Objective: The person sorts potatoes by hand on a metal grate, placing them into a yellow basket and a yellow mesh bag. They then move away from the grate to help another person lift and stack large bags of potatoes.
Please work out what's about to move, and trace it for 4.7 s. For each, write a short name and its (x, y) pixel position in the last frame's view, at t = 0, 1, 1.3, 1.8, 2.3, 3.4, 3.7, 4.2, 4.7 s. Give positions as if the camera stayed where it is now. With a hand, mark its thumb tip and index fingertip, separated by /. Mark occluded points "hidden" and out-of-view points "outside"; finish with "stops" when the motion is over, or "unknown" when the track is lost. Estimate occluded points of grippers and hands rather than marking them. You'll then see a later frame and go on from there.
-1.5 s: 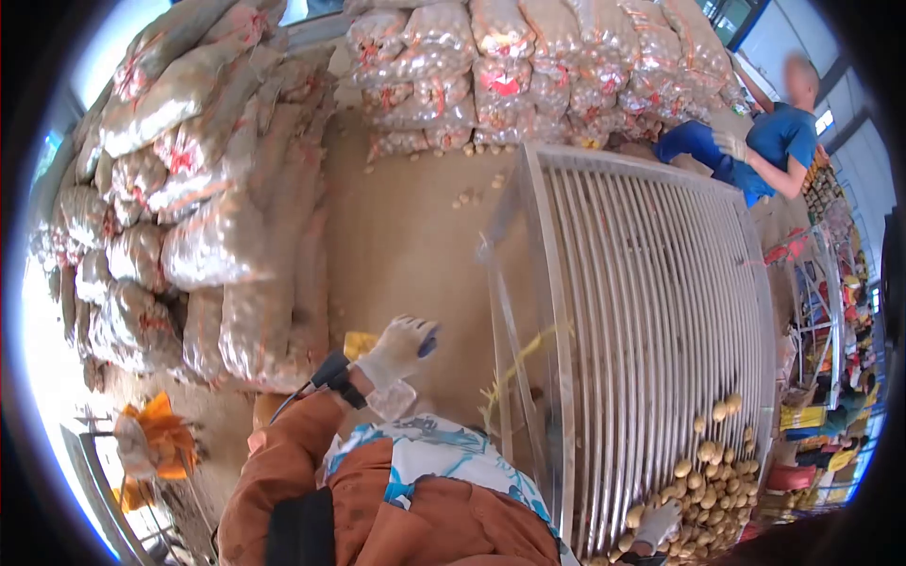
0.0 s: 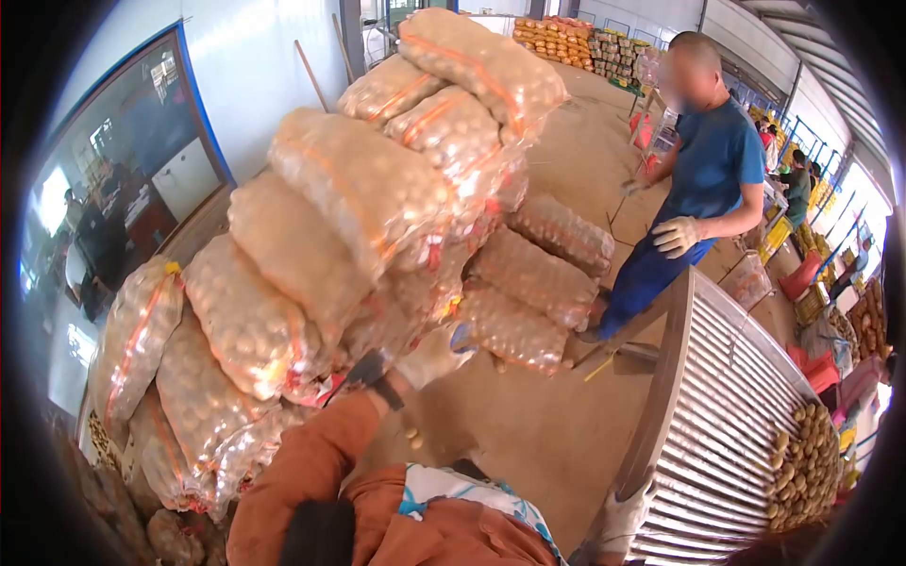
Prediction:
mesh potato sack with orange stripes: (535, 277) (535, 277) (535, 277) (535, 277) (535, 277) (510, 298) (517, 298) (541, 293) (554, 291)
left hand: (474, 349)/(468, 326) (515, 181)/(516, 178) (508, 206)/(507, 201) (520, 224)/(518, 221) (489, 302)/(488, 304) (506, 318)/(504, 324) (505, 325)/(505, 332) (485, 341)/(483, 348) (440, 348)/(443, 351)
right hand: (615, 487)/(654, 468) (565, 245)/(569, 239) (560, 259)/(561, 260) (570, 309)/(568, 313) (561, 334)/(562, 339) (548, 348)/(539, 351) (545, 345)/(535, 348) (563, 335)/(558, 338) (549, 326)/(548, 331)

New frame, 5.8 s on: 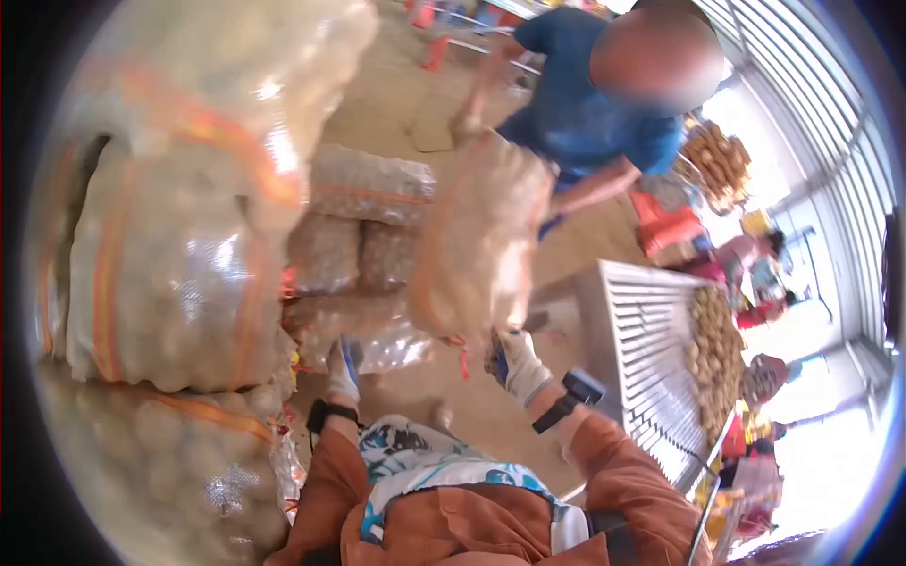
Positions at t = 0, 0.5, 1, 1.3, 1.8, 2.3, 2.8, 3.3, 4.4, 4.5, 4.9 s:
mesh potato sack with orange stripes: (478, 238) (705, 380) (751, 413) (711, 382) stops
mesh potato sack with orange stripes: (368, 333) (368, 333) (368, 333) (368, 333) (368, 333) (368, 333) (370, 327) (362, 360) (357, 372) (360, 373) (400, 345)
left hand: (339, 338)/(350, 334) (637, 345)/(632, 328) (708, 383)/(712, 363) (484, 377)/(473, 366) (373, 440)/(366, 442) (373, 432)/(369, 429) (383, 414)/(377, 408) (396, 435)/(391, 441) (388, 437)/(386, 438) (382, 439)/(377, 440) (384, 416)/(367, 417)
right hand: (490, 323)/(488, 332) (774, 466)/(763, 468) (721, 456)/(734, 452) (655, 422)/(662, 411) (442, 402)/(440, 404) (426, 360)/(432, 358) (424, 357)/(421, 356) (399, 437)/(397, 437) (429, 398)/(424, 393) (425, 408)/(421, 404) (440, 411)/(437, 406)

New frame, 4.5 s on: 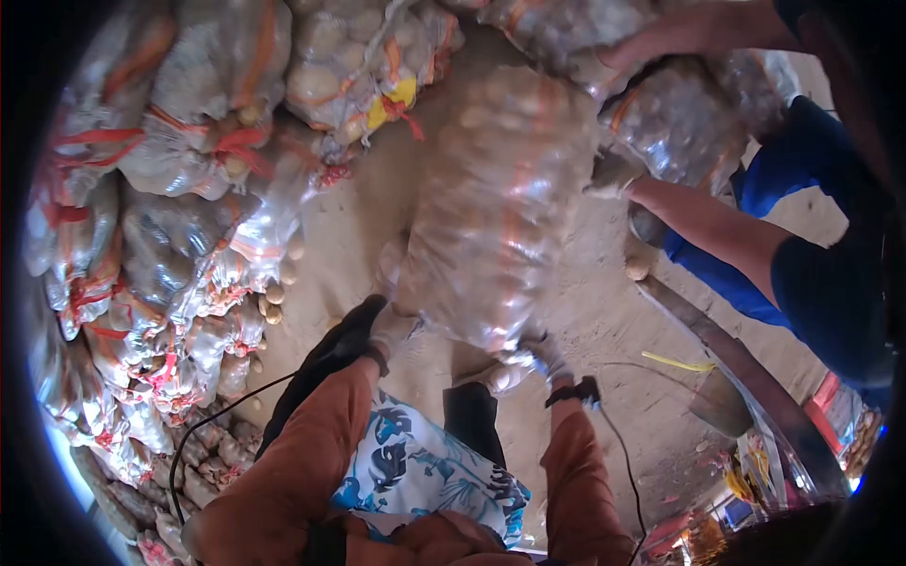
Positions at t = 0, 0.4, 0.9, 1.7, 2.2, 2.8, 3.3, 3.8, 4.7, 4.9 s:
mesh potato sack with orange stripes: (493, 209) (588, 236) (765, 257) hidden outside stops
mesh potato sack with pink end patch: (787, 31) (787, 31) (787, 31) (787, 31) (787, 31) (787, 31) (787, 31) (814, 78) (768, 111) (778, 110)
left hand: (420, 320)/(415, 313) (447, 310)/(424, 282) (479, 370)/(464, 312) unknown
right hand: (519, 343)/(521, 332) (528, 380)/(534, 367) (602, 548)/(628, 516) unknown

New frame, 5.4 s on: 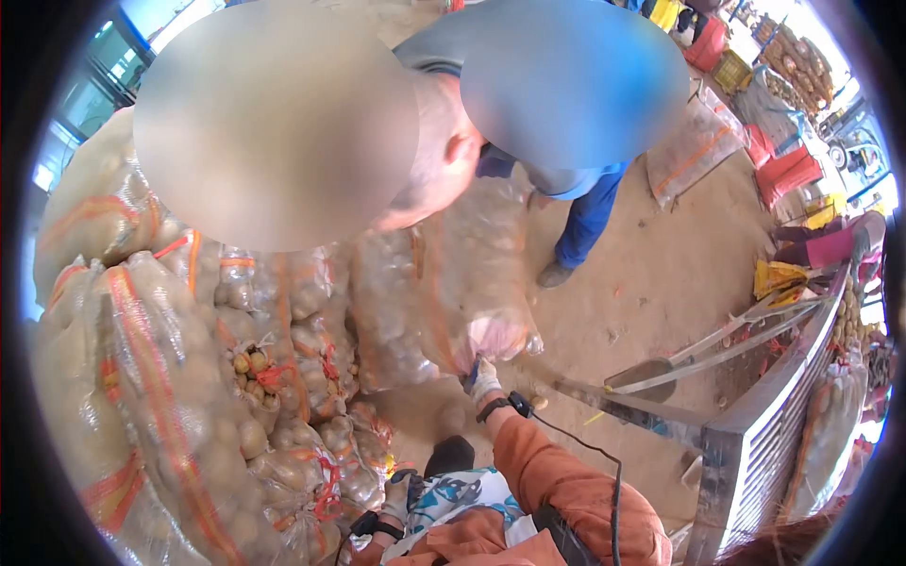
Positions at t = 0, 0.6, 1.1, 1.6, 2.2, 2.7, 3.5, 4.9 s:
mesh potato sack with pink end patch: (477, 269) (631, 344) hidden (771, 521) (787, 498) (785, 508) stops
mesh potato sack with orange stripes: (478, 288) (478, 288) (478, 288) (478, 288) (478, 288) (478, 288) (475, 301) (513, 316)
left hand: (411, 475)/(413, 472) (473, 380)/(511, 378) unknown
right hand: (479, 354)/(473, 353) (695, 547)/(668, 535) unknown

